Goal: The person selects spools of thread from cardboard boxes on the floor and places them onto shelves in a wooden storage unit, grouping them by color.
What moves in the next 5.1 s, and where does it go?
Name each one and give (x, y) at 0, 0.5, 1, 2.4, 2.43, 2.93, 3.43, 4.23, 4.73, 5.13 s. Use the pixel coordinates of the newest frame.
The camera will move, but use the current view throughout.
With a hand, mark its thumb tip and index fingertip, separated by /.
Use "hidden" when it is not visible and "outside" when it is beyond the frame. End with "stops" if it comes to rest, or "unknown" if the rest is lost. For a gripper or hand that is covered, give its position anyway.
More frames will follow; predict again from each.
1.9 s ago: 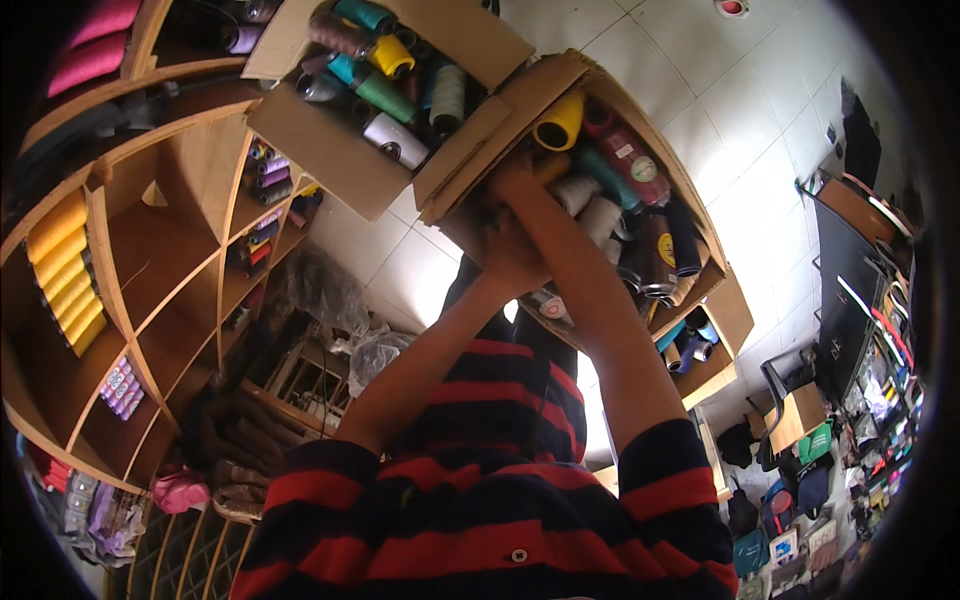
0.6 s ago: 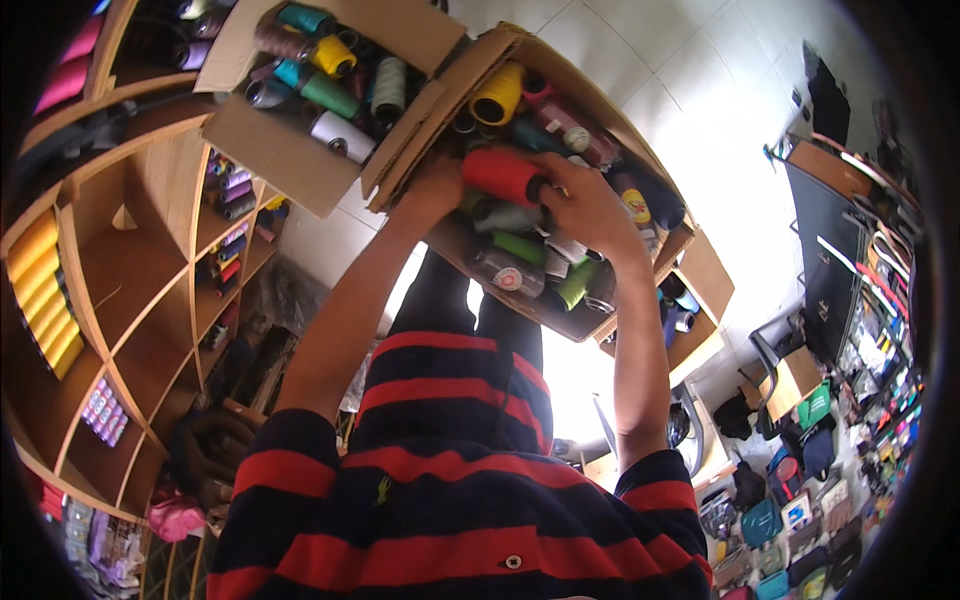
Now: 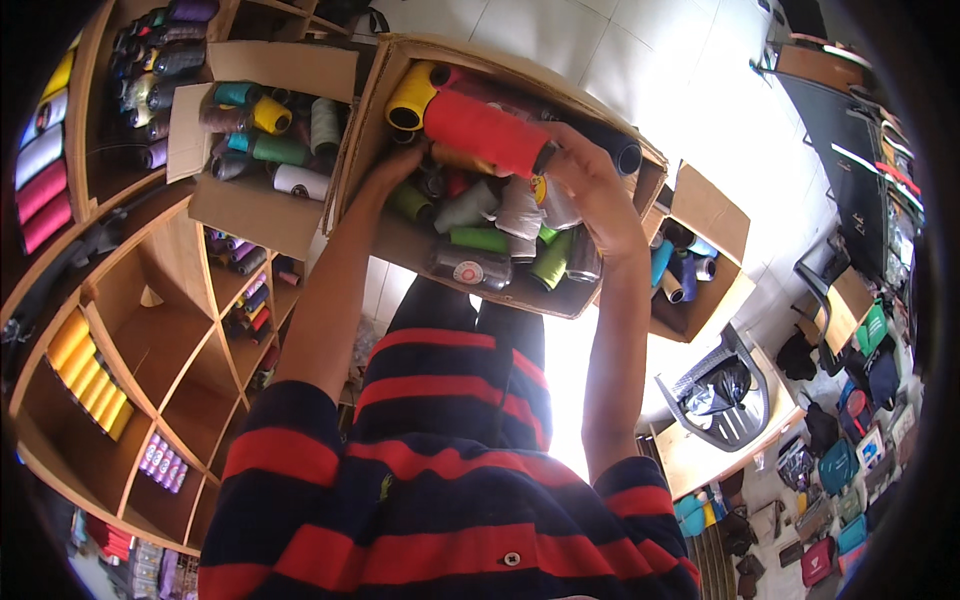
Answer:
red thread spool: (483, 132) (535, 121) (551, 126) (602, 176) (612, 188) (584, 275) (545, 363) (361, 445) (320, 403) (287, 348)
red thread spool: hidden hidden hidden hidden hidden (430, 206) (353, 408) (356, 463) (314, 429) (277, 382)
gray-brown wrapped thread spool: (473, 268) (473, 268) (473, 268) (473, 268) (473, 268) (473, 268) (473, 268) (473, 268) (460, 224) (379, 201)
golden-orange thread spool: (458, 157) (468, 168) (436, 214) hidden hidden hidden (416, 178) stops
gray spool with yellow label: (555, 198) (555, 198) (555, 198) (515, 202) (517, 201) (467, 179) stops
left hand: (434, 138)/(430, 132) (462, 195)/(457, 158) (405, 226)/(434, 195) (467, 190)/(461, 172) (464, 188)/(459, 171) (415, 208)/(386, 221) (328, 405)/(311, 356) (327, 460)/(340, 434) (281, 421)/(297, 384) (238, 368)/(258, 329)
right hand: (544, 165)/(523, 135) (580, 156)/(563, 130) (592, 169)/(580, 124) (675, 193)/(626, 149) (679, 197)/(630, 156) (640, 260)/(609, 238) (568, 337)/(524, 312) (408, 365)/(404, 336) (461, 240)/(485, 209) (375, 225)/(396, 170)

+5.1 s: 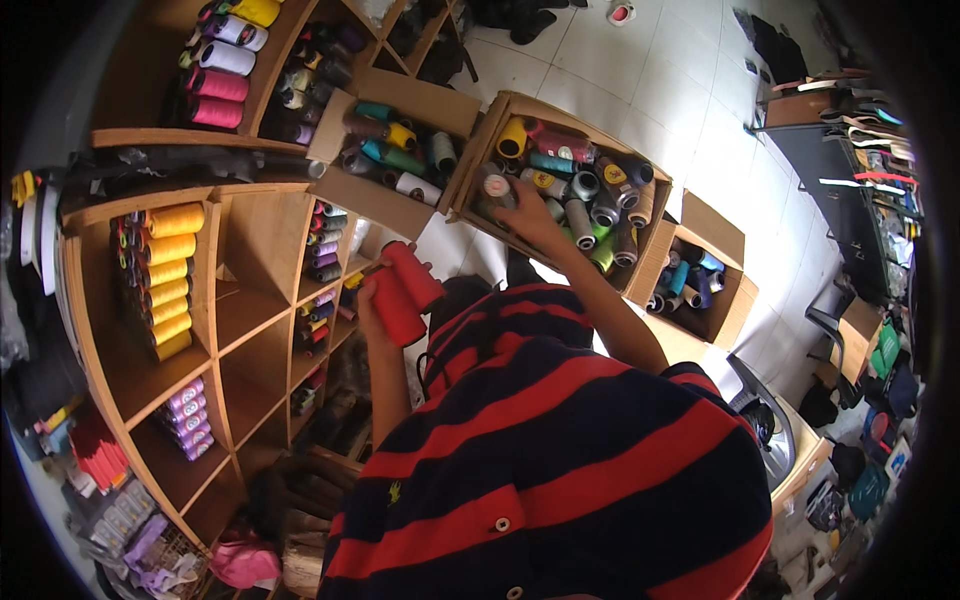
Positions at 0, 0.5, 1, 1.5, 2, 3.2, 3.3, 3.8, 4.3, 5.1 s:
red thread spool: (414, 276) (372, 217) (377, 206) (415, 209) (428, 205) (432, 255) (436, 255) (461, 243) stops
red thread spool: (394, 306) (345, 240) (347, 220) (385, 223) (399, 223) (417, 281) (420, 280) (441, 262) (446, 261) (452, 272)
gray-brown wrapped thread spool: (497, 189) (456, 165) (423, 147) stops
golden-orange thread spool: (507, 195) (507, 195) (507, 195) (506, 195) (572, 226) hidden hidden hidden hidden (609, 236)
left hand: (367, 283)/(390, 260) (332, 211)/(357, 201) (343, 190)/(368, 190) (380, 191)/(405, 187) (389, 191)/(414, 187) (408, 258)/(422, 250) (413, 257)/(427, 249) (437, 239)/(450, 237) (441, 240)/(453, 235) (454, 245)/(463, 238)
right hand: (490, 207)/(503, 178) (413, 163)/(424, 137) (526, 206)/(531, 192) (520, 210)/(522, 196) (596, 219)/(601, 214) (507, 222)/(497, 218) (506, 226)/(494, 223) (499, 226)/(489, 218) (499, 229)/(491, 221) (503, 216)/(499, 215)

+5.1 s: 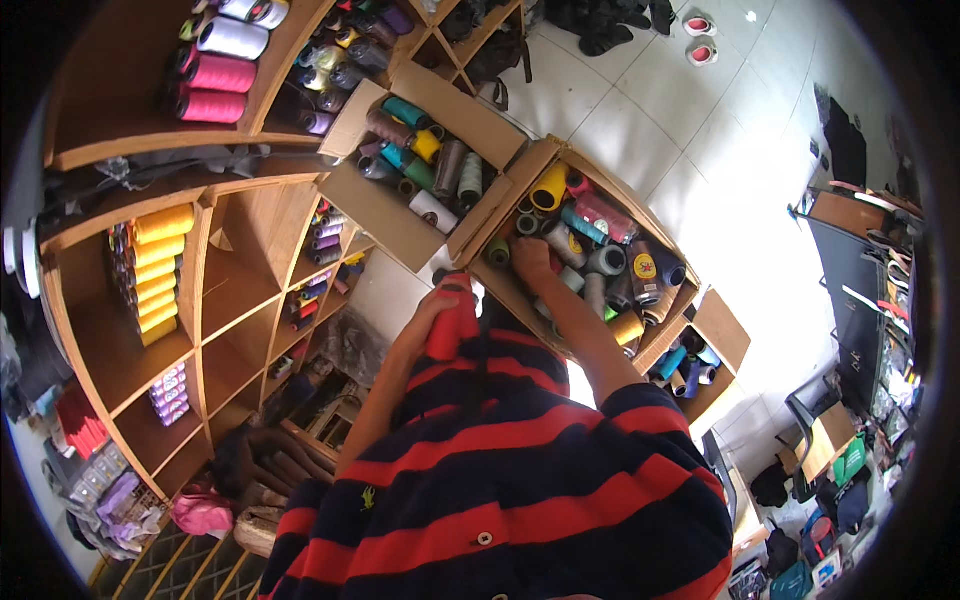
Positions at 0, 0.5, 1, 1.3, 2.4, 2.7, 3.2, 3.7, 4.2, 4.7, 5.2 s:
red thread spool: (465, 304) (396, 321) (302, 412) (273, 451) (205, 491) (209, 493) (204, 499) (193, 465) (165, 408) (166, 419) (171, 429)
red thread spool: (446, 325) (380, 341) (303, 432) (285, 470) (210, 498) (215, 501) (213, 507) (213, 506) (213, 508) (211, 506) (203, 496)
red thread spool: hidden (511, 287) (303, 420) (248, 463) (189, 443) (175, 426) (170, 434) (183, 507) stops
left hand: (454, 300)/(467, 289) (369, 323)/(389, 301) (282, 424)/(291, 402) (267, 468)/(265, 447) (195, 501)/(194, 491) (199, 503)/(198, 491) (200, 511)/(197, 497) stops
right hand: (517, 250)/(514, 247) (554, 251)/(553, 245) (326, 364)/(327, 332) (270, 428)/(256, 394) (176, 435)/(178, 426) (169, 424)/(164, 414) (168, 433)/(162, 422) (201, 474)/(192, 460) (178, 414)/(163, 406) (171, 423)/(160, 414) (211, 492)/(196, 481)

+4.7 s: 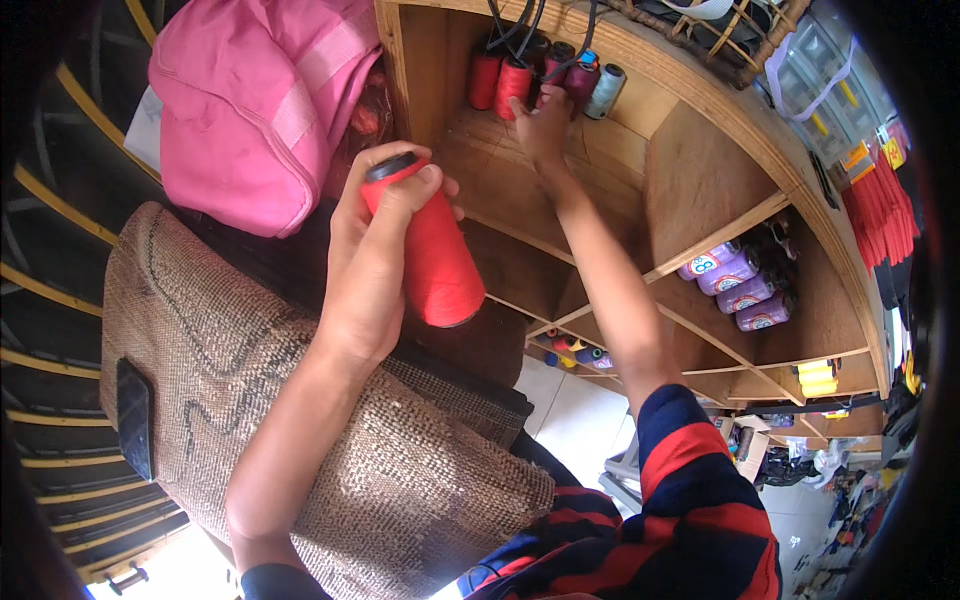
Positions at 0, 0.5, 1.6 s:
red thread spool: (426, 240) (440, 193) (540, 98)
left hand: (424, 168)/(419, 154) (409, 154)/(392, 126) (62, 281)/(120, 149)
right hand: (505, 99)/(535, 86) (447, 232)/(465, 167) (529, 100)/(558, 80)

